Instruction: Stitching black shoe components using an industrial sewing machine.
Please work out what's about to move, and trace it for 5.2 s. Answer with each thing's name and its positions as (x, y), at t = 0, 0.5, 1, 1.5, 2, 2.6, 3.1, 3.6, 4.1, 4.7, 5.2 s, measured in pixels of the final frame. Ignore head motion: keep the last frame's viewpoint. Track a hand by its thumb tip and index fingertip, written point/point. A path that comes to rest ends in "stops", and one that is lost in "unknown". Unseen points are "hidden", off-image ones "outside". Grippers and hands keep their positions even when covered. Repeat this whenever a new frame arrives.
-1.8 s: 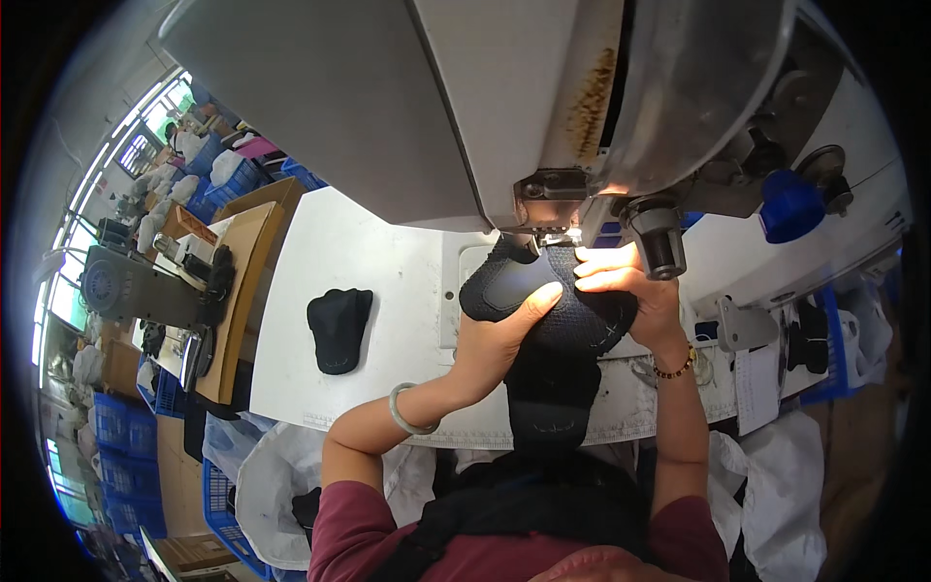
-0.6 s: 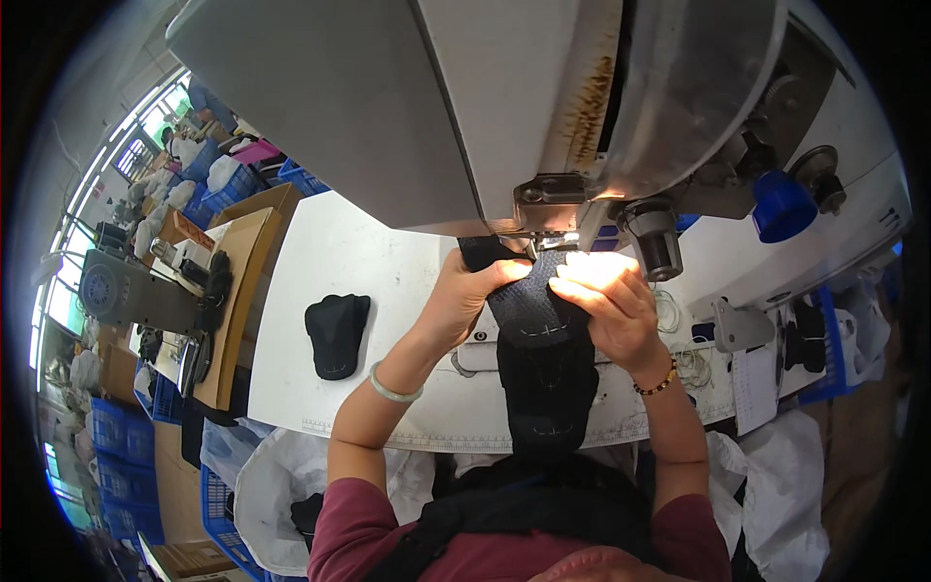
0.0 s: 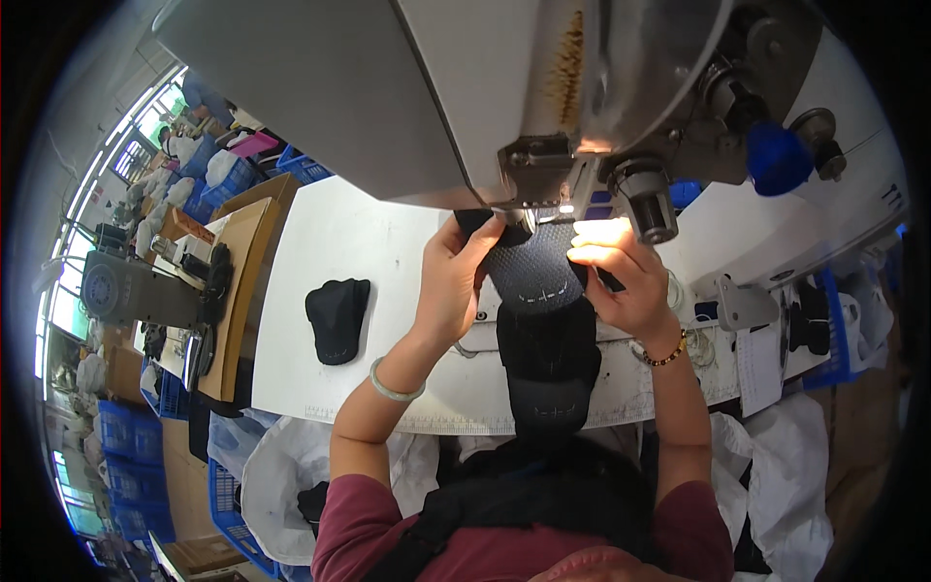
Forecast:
black mesh shoe tongue with patch: (527, 259) (330, 294) (333, 318) stops
black mesh shoe tongue: (548, 372) (548, 372) (543, 367) (552, 355) (529, 335) (529, 321) (523, 323) (497, 307) (516, 269) stops
black T-shaped patch: hidden (614, 267) (615, 266) (547, 334) (554, 297) (542, 274) (534, 268) (479, 253) (504, 228) stops
left hand: (490, 224)/(502, 214) (315, 277)/(309, 270) (524, 334)/(518, 292) (518, 325)/(518, 295) (538, 288)/(554, 278) (535, 284)/(552, 287) (532, 275)/(541, 265) (480, 256)/(494, 248) (508, 226)/(515, 213) (514, 237)/(522, 233) (513, 233)/(516, 225)
right hand: (584, 269)/(578, 256) (620, 275)/(627, 257) (627, 274)/(633, 268) (556, 362)/(562, 361) (568, 320)/(596, 301) (554, 296)/(571, 309) (596, 294)/(610, 281) (543, 305)/(512, 286) (542, 285)/(541, 252) (548, 290)/(542, 251) (554, 287)/(539, 255)

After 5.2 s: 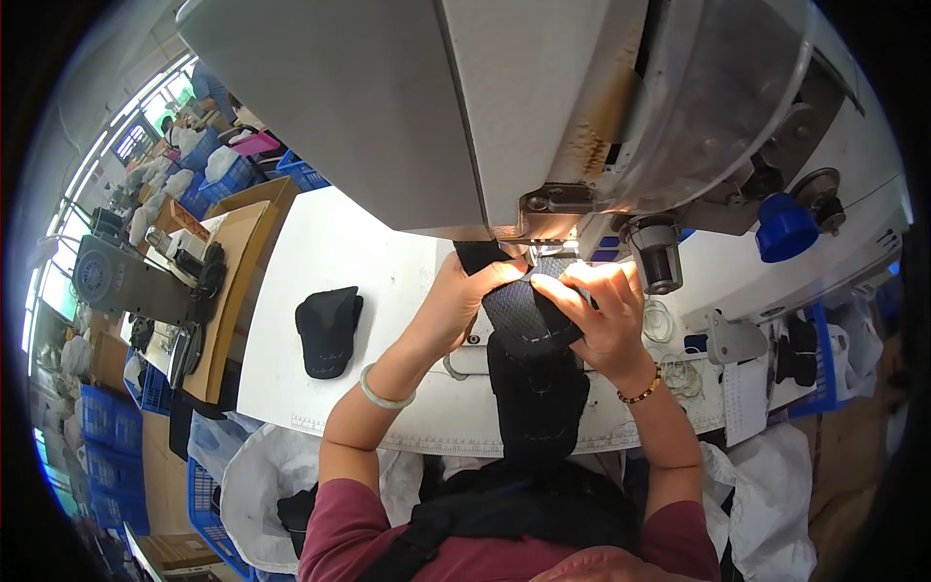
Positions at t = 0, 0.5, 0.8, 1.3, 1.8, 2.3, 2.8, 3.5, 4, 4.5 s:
black mesh shoe tongue: (522, 301) (529, 285) (528, 282) (522, 284) (518, 293) (515, 290) (519, 288) (528, 290) (543, 294) (537, 292)
black T-shaped patch: (506, 260) (492, 258) (487, 270) (492, 263) (492, 280) (497, 284) (519, 293) (532, 291) (550, 294) (538, 279)
left hand: (516, 263)/(519, 256) (513, 259)/(513, 245) (516, 268)/(514, 257) (438, 236)/(498, 248) (505, 253)/(509, 240) (503, 264)/(513, 256) (502, 274)/(513, 261) (506, 319)/(516, 263) (529, 322)/(546, 301) (512, 296)/(527, 278)
right hand: (551, 318)/(540, 286) (563, 310)/(546, 294) (565, 311)/(559, 294) (576, 299)/(571, 288) (569, 299)/(555, 285) (553, 312)/(541, 297) (564, 314)/(560, 299) (579, 306)/(569, 298) (580, 308)/(575, 302) (569, 307)/(557, 294)

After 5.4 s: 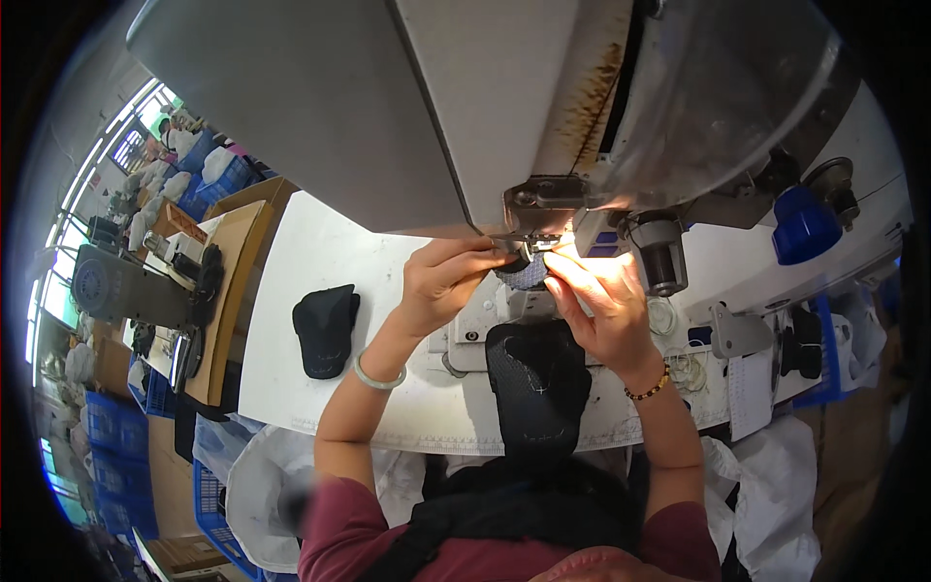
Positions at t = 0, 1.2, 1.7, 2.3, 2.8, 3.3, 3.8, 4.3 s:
black mesh shoe tongue: (525, 269) (537, 267) (522, 301) (532, 295) (523, 283) (520, 267) (483, 259) (496, 283)
black T-shaped patch: (515, 262) hidden (510, 307) (535, 291) (525, 274) (519, 261) (493, 258) (501, 265)
left hand: (488, 269)/(503, 254) (502, 299)/(525, 274) (483, 316)/(518, 282) (498, 306)/(528, 270) (498, 277)/(515, 260) (494, 266)/(506, 249) (482, 216)/(490, 206) (493, 252)/(510, 241)
right hand: (551, 292)/(554, 274) (551, 286)/(556, 270) (540, 325)/(540, 313) (565, 310)/(556, 302) (561, 295)/(546, 282) (551, 298)/(542, 274) (545, 288)/(547, 271) (543, 306)/(533, 288)

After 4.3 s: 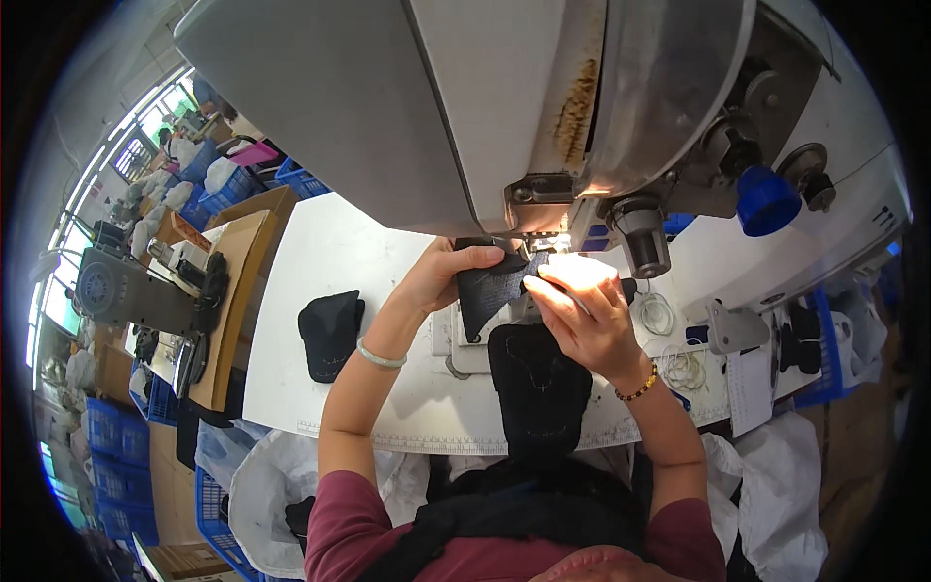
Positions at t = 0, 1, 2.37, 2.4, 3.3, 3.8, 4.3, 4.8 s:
black mesh shoe tongue: (498, 284) (515, 297) (522, 293) (522, 294) (516, 283) (509, 283) (333, 329) (328, 325)
black T-shaped patch: (502, 266) (503, 294) (501, 260) (501, 260) (504, 256) (491, 242) (336, 314) (334, 315)
left hand: (495, 253)/(510, 243) (499, 273)/(505, 255) (519, 271)/(515, 255) (519, 273)/(514, 253) (532, 261)/(537, 256) (514, 228)/(524, 230) (332, 318)/(311, 318) (363, 345)/(326, 310)
right hand: (544, 305)/(533, 287) (559, 316)/(539, 300) (578, 298)/(553, 280) (578, 298)/(554, 279) (597, 285)/(571, 270) (592, 276)/(576, 269) (644, 232)/(648, 223) (616, 306)/(618, 291)

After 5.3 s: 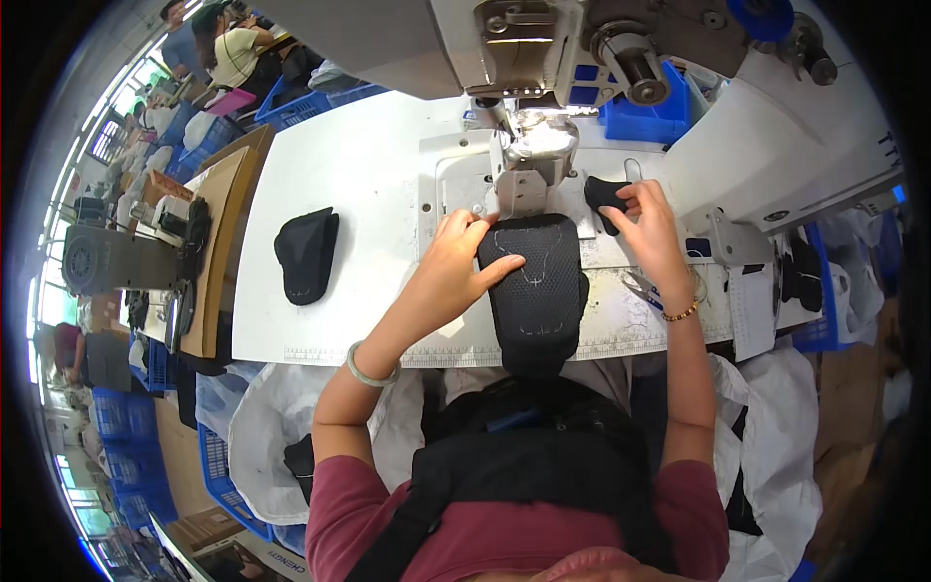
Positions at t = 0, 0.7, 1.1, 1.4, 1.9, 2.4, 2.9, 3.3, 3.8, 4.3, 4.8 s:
black mesh shoe tongue: (534, 285) (525, 268) (530, 257) (528, 222) (523, 219) (522, 222) (518, 218) (498, 191) (515, 187) stops
black T-shaped patch: (605, 199) (537, 242) (531, 228) (536, 198) (523, 184) (522, 183) (505, 181) (476, 150) (493, 143) (491, 141) (495, 148)
left hand: (514, 266)/(497, 222) (513, 232)/(501, 211) (509, 229)/(502, 213) (521, 192)/(530, 192) (519, 187)/(532, 195) (516, 191)/(529, 197) (504, 182)/(517, 182) (473, 144)/(485, 141) (489, 143)/(502, 134) (494, 144)/(504, 146) (495, 156)/(503, 150)
right hand: (609, 210)/(623, 199) (561, 275)/(567, 275) (533, 265)/(543, 263) (553, 224)/(574, 204) (541, 205)/(554, 209) (539, 203)/(553, 211) (547, 222)/(529, 231) (521, 213)/(507, 171) (521, 209)/(522, 160) (534, 195)/(530, 157) (552, 201)/(527, 177)

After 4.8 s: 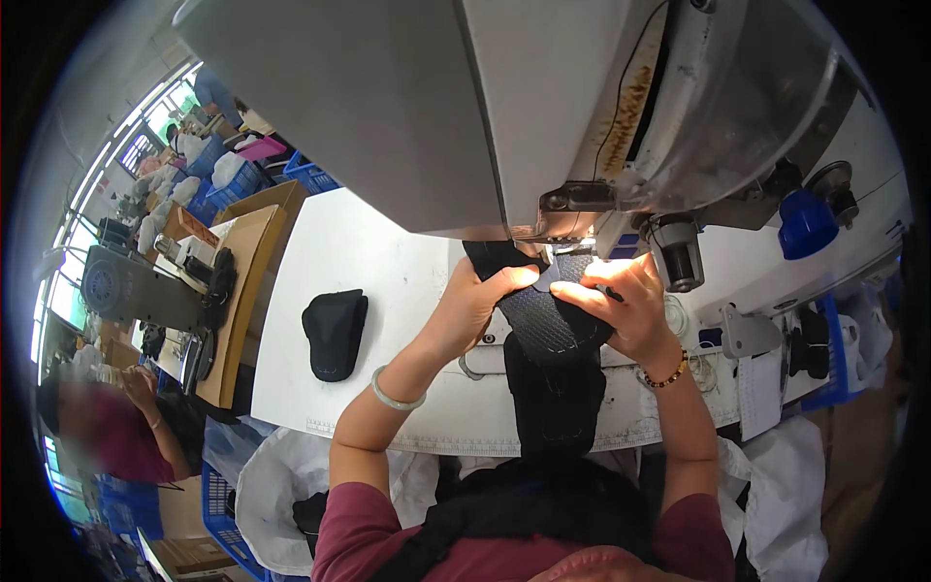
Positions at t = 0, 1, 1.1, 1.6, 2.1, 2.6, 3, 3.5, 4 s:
black mesh shoe tongue: (544, 303) (539, 282) (538, 279) (539, 280) (540, 277) (538, 283) (531, 280) (538, 287) (552, 284)
black T-shaped patch: (529, 266) (503, 253) (499, 257) (502, 268) (506, 278) (516, 287) (538, 292) (541, 287) (561, 289)
left hand: (527, 270)/(534, 260) (514, 252)/(526, 241) (516, 258)/(528, 251) (519, 266)/(527, 263) (526, 280)/(537, 269) (510, 259)/(521, 247) (525, 273)/(531, 268) (511, 332)/(526, 317) (533, 307)/(552, 280)
right hand: (577, 311)/(557, 292) (576, 307)/(558, 299) (577, 305)/(560, 293) (607, 285)/(593, 285) (614, 280)/(614, 266) (616, 277)/(614, 267) (580, 299)/(574, 291) (598, 291)/(589, 283) (601, 284)/(587, 276)

